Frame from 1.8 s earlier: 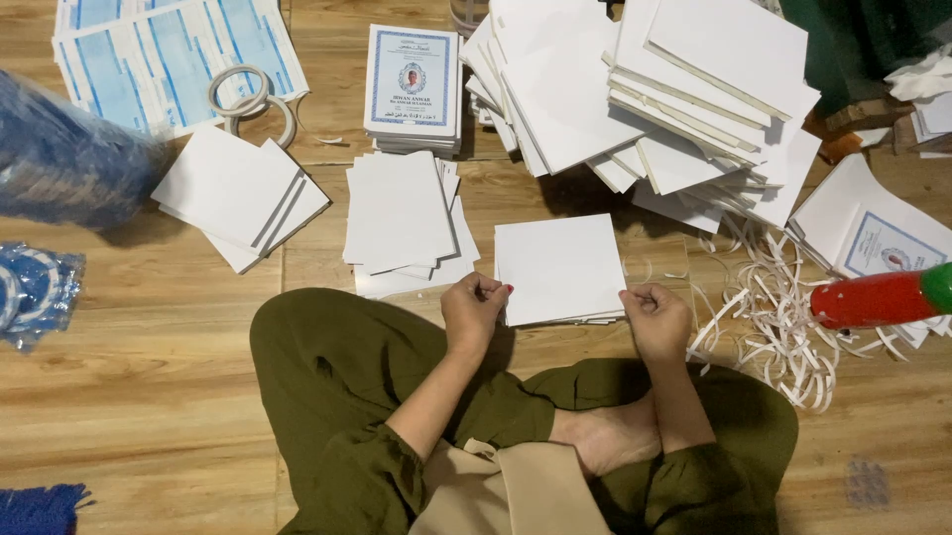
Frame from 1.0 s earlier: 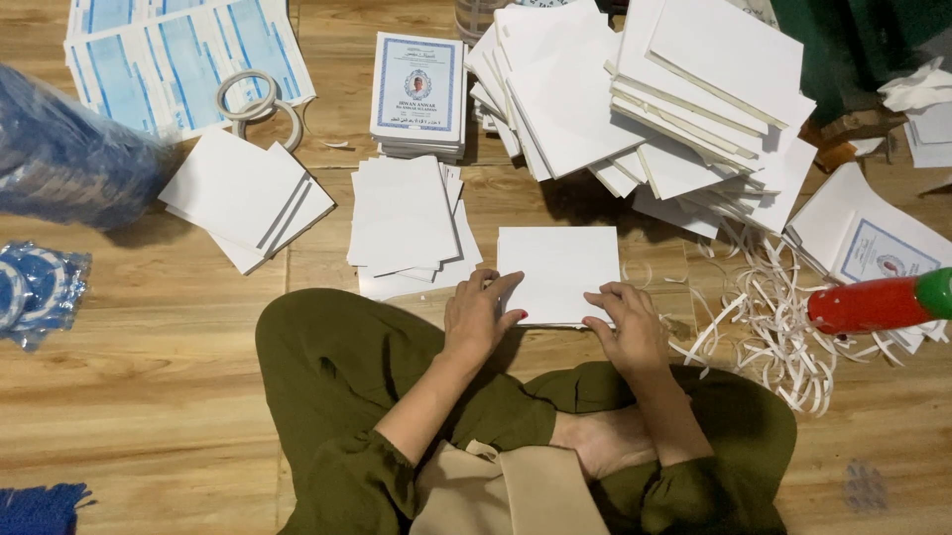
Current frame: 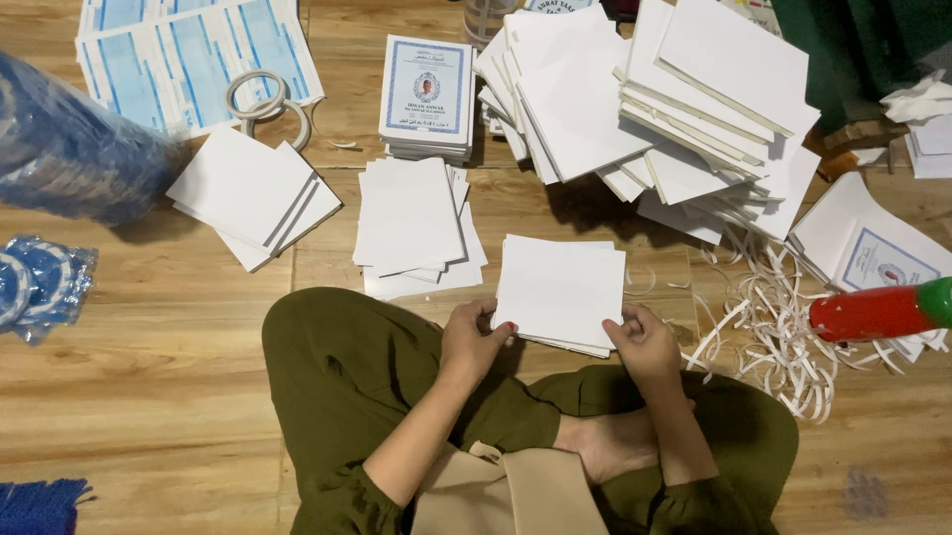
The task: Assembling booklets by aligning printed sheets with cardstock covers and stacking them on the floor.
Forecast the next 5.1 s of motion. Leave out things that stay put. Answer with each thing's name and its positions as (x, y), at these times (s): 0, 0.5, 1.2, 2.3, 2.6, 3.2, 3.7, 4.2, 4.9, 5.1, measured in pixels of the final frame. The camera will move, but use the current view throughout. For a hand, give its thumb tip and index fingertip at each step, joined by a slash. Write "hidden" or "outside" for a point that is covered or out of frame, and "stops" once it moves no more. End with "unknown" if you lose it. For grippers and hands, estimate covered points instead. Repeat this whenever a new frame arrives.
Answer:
white booklet: (559, 293) (545, 281) (232, 204) stops
white booklet: (409, 217) (409, 217) (409, 217) (418, 214) (443, 222) (569, 293) (555, 287) (562, 312) (443, 235) (436, 242)
left hand: (511, 329)/(497, 311) (502, 306)/(497, 300) (263, 212)/(223, 195) (422, 266)/(420, 260) (448, 253)/(447, 248) (501, 315)/(499, 314) (479, 328)/(484, 313) (476, 326)/(477, 320) (415, 202)/(382, 160) (400, 226)/(381, 204)
right hand: (606, 328)/(619, 316) (615, 319)/(618, 314) (555, 348)/(549, 296) (553, 337)/(553, 287) (521, 338)/(544, 288) (606, 327)/(590, 318) (577, 335)/(590, 337) (587, 336)/(594, 334) (513, 329)/(511, 316) (506, 323)/(508, 322)

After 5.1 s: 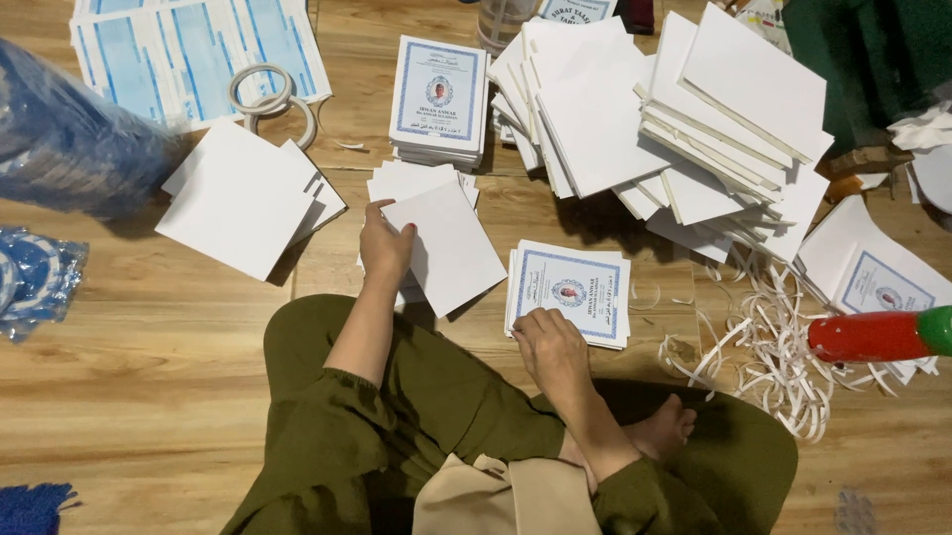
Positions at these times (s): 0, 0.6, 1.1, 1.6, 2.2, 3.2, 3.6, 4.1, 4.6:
white booklet: (445, 247) (446, 250) (446, 250) (446, 250) (446, 250) (448, 249) (436, 227) (629, 314) (615, 286)
blue-bordered printed sheet: (568, 293) (571, 295) (571, 301) (569, 298) (567, 300) (610, 285) stops
left hand: (408, 229)/(389, 206) (463, 270)/(444, 248) (511, 316)/(506, 317) (509, 309)/(506, 313) (512, 310)/(507, 315) (486, 300)/(469, 230) (424, 247)/(437, 246) (549, 324)/(566, 342) (520, 296)/(527, 261)
right hand: (516, 332)/(518, 331) (508, 333)/(511, 330) (522, 339)/(522, 336) (519, 329)/(524, 323) (540, 335)/(543, 330) (684, 357)/(707, 330) (658, 346)/(658, 334) (666, 348)/(643, 348) (657, 330)/(650, 326)

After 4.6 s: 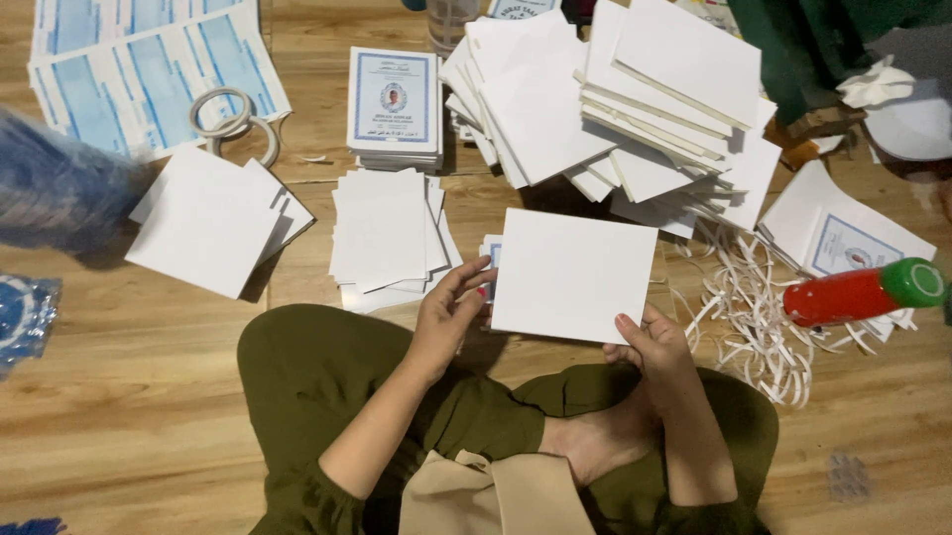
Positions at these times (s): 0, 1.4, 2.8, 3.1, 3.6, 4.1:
white booklet: (573, 276) (549, 276) stops
left hand: (479, 293)/(484, 258) (491, 302)/(488, 302) stops
right hand: (619, 316)/(613, 313) (602, 297)/(613, 290) (604, 295)/(614, 298) stops

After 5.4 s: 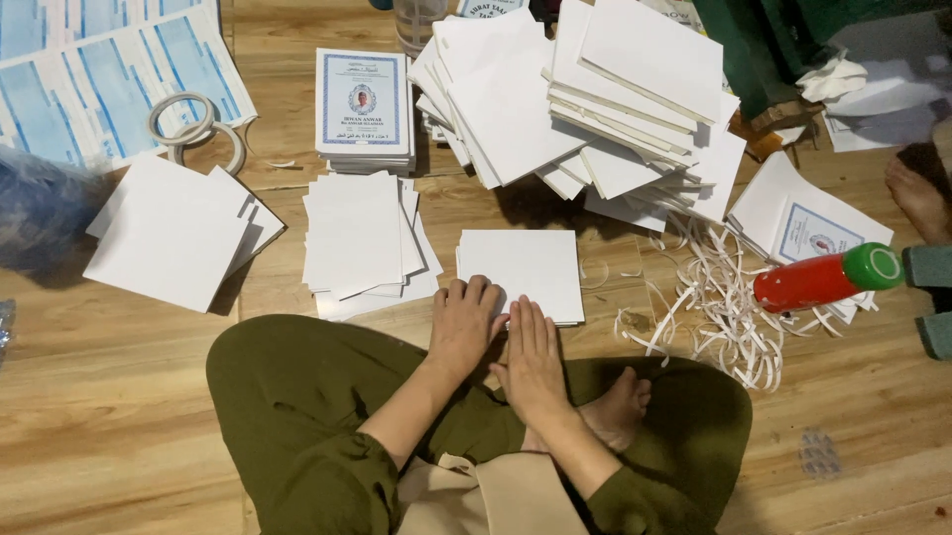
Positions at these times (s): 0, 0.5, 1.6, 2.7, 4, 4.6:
white booklet: (519, 276) (519, 277) (510, 282) (511, 296) (514, 274) (511, 279)
left hand: (504, 317)/(492, 294) (483, 315)/(461, 273) (456, 316)/(445, 314) (452, 325)/(444, 331) (453, 319)/(450, 303) (419, 281)/(447, 297)
right hand: (492, 364)/(512, 305) (530, 378)/(564, 310) (531, 362)/(552, 330) (553, 343)/(573, 314) (544, 318)/(538, 294) (542, 321)/(531, 303)

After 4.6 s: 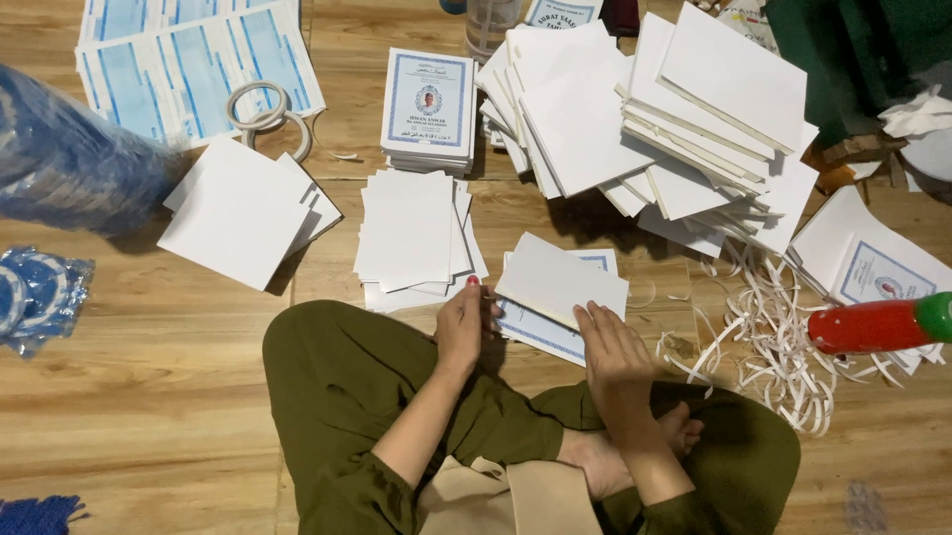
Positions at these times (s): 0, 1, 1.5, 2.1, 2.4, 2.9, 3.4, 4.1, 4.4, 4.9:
white booklet: (561, 285) (533, 311) (471, 274) (230, 199) stops
blue-bordered printed sheet: (544, 328) (544, 328) (544, 328) (557, 298) (562, 296) (574, 297) stops
left hand: (470, 280)/(494, 298) (457, 344)/(459, 313) (403, 284)/(390, 244) (365, 223)/(331, 193) (455, 262)/(396, 215) (484, 277)/(460, 249) (526, 330)/(520, 361) (514, 333)/(519, 355) (512, 334)/(516, 351) (520, 333)/(521, 347)
right hand: (588, 331)/(579, 312) (558, 388)/(560, 348) (530, 358)/(529, 325) (568, 353)/(567, 298) (575, 347)/(575, 300) (576, 346)/(575, 322) (528, 342)/(534, 345) (527, 341)/(531, 343) (533, 346)/(535, 343) (537, 340)/(542, 340)

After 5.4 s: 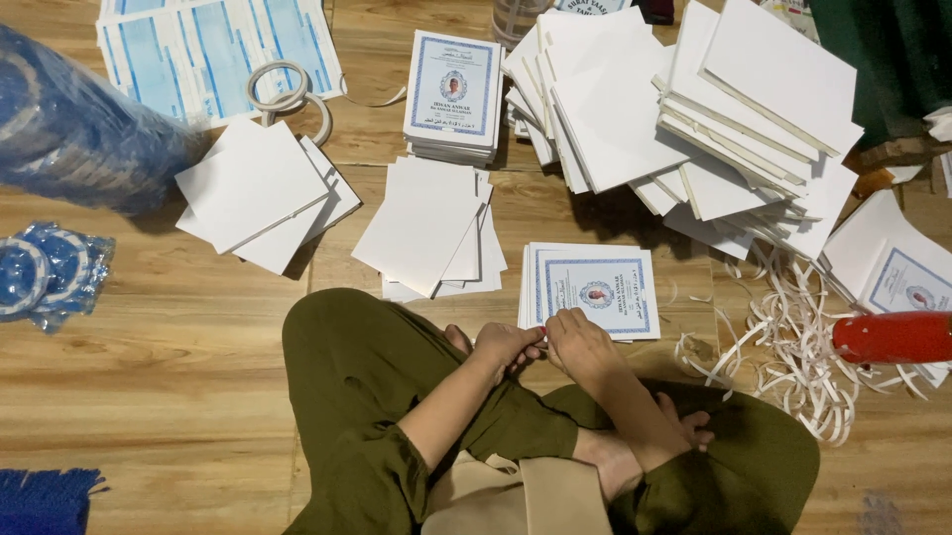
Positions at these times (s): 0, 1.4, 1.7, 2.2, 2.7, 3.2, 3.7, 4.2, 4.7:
left hand: (539, 332)/(536, 346) (540, 325)/(541, 341) (545, 326)/(539, 342) (543, 325)/(541, 343) (543, 325)/(539, 342) (543, 326)/(539, 343) (535, 323)/(534, 344) (521, 319)/(515, 334) (427, 265)/(366, 215)
right hand: (549, 337)/(558, 335) (555, 339)/(562, 339) (553, 336)/(558, 332) (560, 336)/(563, 333) (552, 335)/(560, 331) (554, 345)/(553, 327) (818, 373)/(833, 359) (595, 358)/(637, 311) (604, 342)/(642, 310)

